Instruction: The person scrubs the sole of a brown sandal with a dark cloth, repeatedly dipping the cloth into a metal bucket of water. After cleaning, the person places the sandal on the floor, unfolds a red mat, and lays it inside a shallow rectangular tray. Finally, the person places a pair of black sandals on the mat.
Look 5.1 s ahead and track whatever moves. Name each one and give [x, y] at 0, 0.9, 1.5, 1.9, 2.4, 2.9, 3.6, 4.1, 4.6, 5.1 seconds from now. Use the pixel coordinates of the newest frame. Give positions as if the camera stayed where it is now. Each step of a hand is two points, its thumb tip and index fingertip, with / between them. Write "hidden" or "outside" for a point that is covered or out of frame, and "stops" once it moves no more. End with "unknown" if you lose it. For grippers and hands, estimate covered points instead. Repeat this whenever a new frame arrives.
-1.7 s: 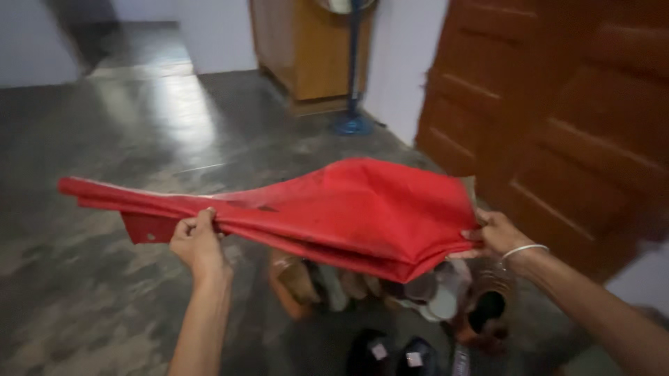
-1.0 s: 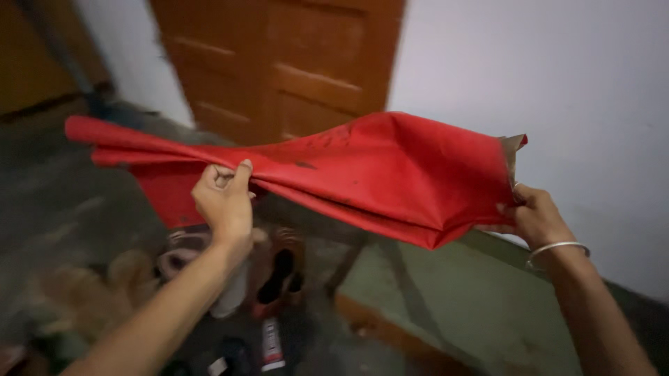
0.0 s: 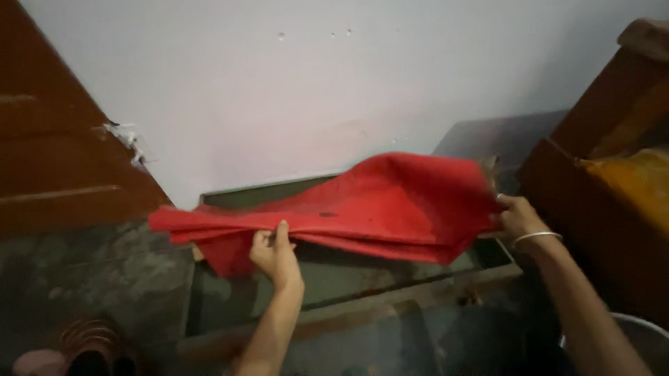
red mat with tan backing: [350, 214] [337, 248] [337, 255] [331, 247] [344, 247] [331, 244] [328, 251] [331, 242] [329, 243] [326, 251]
left hand: [282, 222]/[281, 230] [280, 265]/[280, 271] [247, 265]/[247, 259] [238, 265]/[235, 262] [243, 265]/[250, 252] [245, 265]/[255, 238] [244, 228]/[241, 222] [239, 196]/[234, 200] [247, 198]/[245, 204] [259, 192]/[254, 186]
right hand: [498, 216]/[481, 200] [437, 238]/[440, 221] [393, 245]/[388, 232] [400, 265]/[393, 247] [401, 279]/[398, 263] [402, 266]/[404, 263] [438, 234]/[437, 227] [443, 201]/[447, 208] [417, 178]/[414, 170] [414, 175]/[416, 176]

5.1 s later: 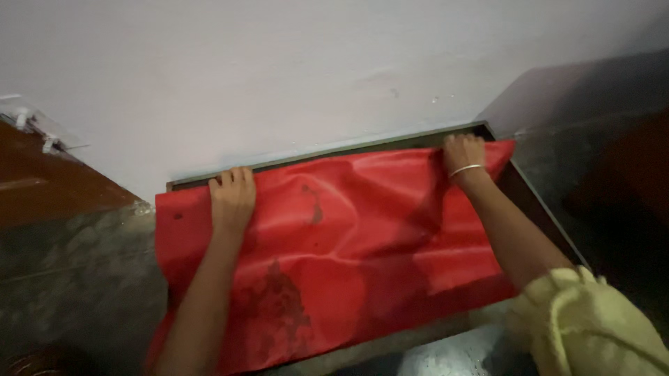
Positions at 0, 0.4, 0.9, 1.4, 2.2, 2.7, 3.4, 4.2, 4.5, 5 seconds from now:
red mat with tan backing: [340, 251] [340, 254] [341, 255] [342, 254] [356, 251] [357, 254] [339, 245] [347, 251] stops
left hand: [247, 178]/[240, 170] [269, 198]/[249, 187] [274, 209]/[252, 189] [258, 208]/[240, 193] [238, 215]/[215, 202] [251, 221]/[237, 198] [259, 273]/[245, 269] [245, 352]/[224, 326] [230, 375]/[213, 369] [235, 297]/[227, 298]
right hand: [451, 146]/[454, 146] [377, 182]/[407, 155] [377, 196]/[399, 169] [384, 195]/[403, 166] [368, 208]/[379, 177] [371, 209]/[381, 179] [363, 229]/[363, 224] [289, 335]/[292, 318] [284, 353]/[279, 346] [293, 310]/[296, 308]

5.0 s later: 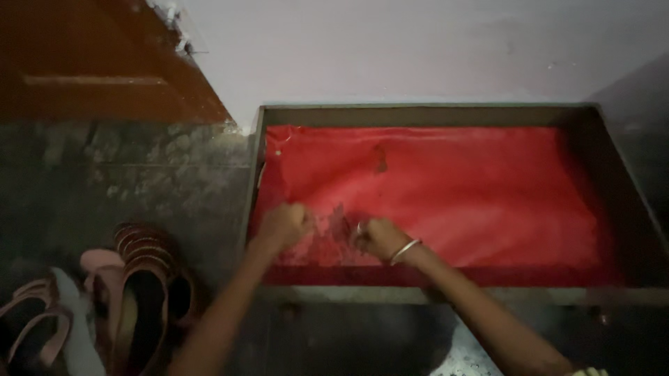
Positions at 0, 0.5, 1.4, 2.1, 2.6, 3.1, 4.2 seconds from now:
red mat with tan backing: [423, 201] [425, 201] [412, 208] [422, 196] [426, 179] [439, 153] [420, 129]
left hand: [309, 220]/[300, 221] [334, 201]/[321, 172] [408, 277]/[413, 256] [408, 236]/[409, 229] [367, 249]/[358, 227] [347, 109]/[357, 99] [387, 189]/[389, 176]
right hand: [358, 245]/[359, 245] [355, 222]/[370, 187] [496, 233]/[506, 224] [474, 257]/[484, 232] [516, 187]/[507, 181] [565, 127]/[548, 113] [510, 89]/[526, 39]

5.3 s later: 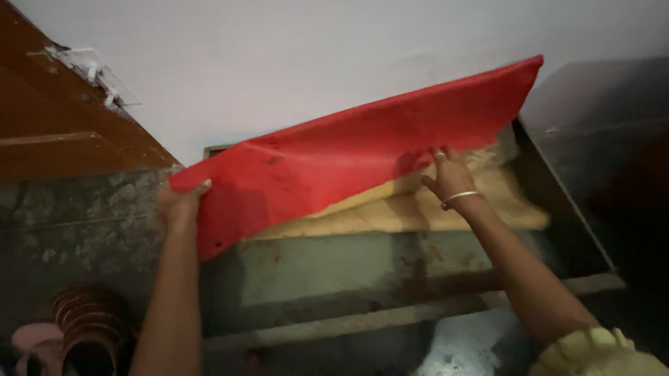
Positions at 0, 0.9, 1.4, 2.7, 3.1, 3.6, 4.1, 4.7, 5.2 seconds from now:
red mat with tan backing: [361, 172] [365, 180] [365, 177] [365, 179] [362, 176] [364, 175] [362, 174] [367, 207] [372, 205]
left hand: [207, 183]/[189, 183] [293, 203]/[291, 204] [335, 204]/[337, 204] [257, 243]/[263, 242] [270, 235]/[249, 228] [260, 240]/[297, 229] [241, 247]/[270, 227] [244, 253]/[220, 257] [302, 252]/[289, 236]
right hand: [427, 181]/[436, 151] [471, 220]/[462, 219] [473, 213]/[469, 205] [392, 202]/[386, 208] [396, 192]/[390, 194] [400, 188]/[390, 189] [403, 196]/[394, 198] [412, 249]/[420, 271] [437, 233]/[440, 239]

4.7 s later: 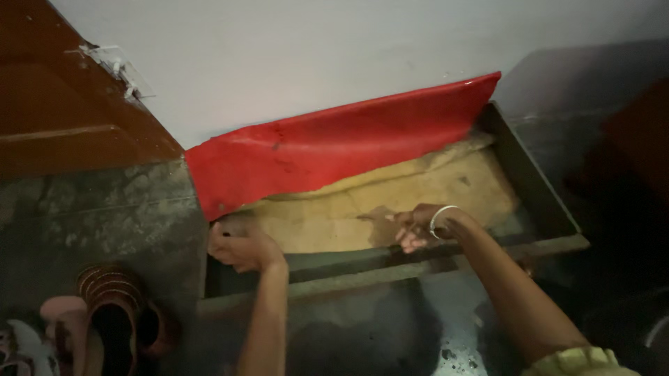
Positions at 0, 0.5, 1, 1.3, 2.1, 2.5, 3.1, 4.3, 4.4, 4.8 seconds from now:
red mat with tan backing: [350, 178] [356, 179] [348, 180] [351, 179] [355, 174] [350, 177] [360, 181] [370, 205] stops
left hand: [239, 221]/[217, 225] [293, 222]/[280, 208] [270, 246]/[252, 233] [273, 223]/[261, 219] [294, 148]/[295, 129] [309, 135]/[304, 115] [340, 177]/[335, 166] [265, 307]/[285, 250] [269, 282]/[281, 251] [274, 284]/[286, 260]
right hand: [393, 216]/[401, 236] [417, 204]/[420, 211] [444, 223]/[444, 207] [430, 201]/[435, 203] [404, 183]/[402, 182] [415, 175]/[413, 174] [429, 179]/[436, 149] [476, 240]/[480, 235] [480, 247]/[479, 243] [490, 253]/[483, 247]

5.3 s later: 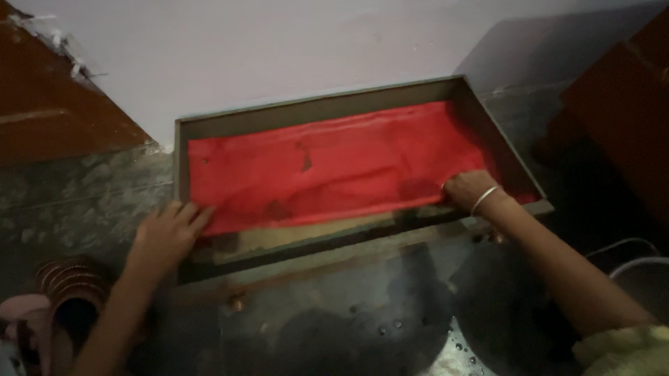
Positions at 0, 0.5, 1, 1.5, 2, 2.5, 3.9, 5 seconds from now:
left hand: [189, 238]/[211, 210] [204, 253]/[229, 237] [180, 219]/[207, 193] [202, 248]/[231, 232] [183, 208]/[208, 180] [196, 272]/[233, 244] [240, 273]/[231, 267] [408, 200]/[412, 174]
right hand: [455, 197]/[456, 194] [468, 204]/[457, 189] [479, 157]/[469, 144] [475, 204]/[466, 198] [479, 152]/[460, 143] [483, 203]/[460, 204] [382, 248]/[386, 247] [471, 211]/[484, 207]

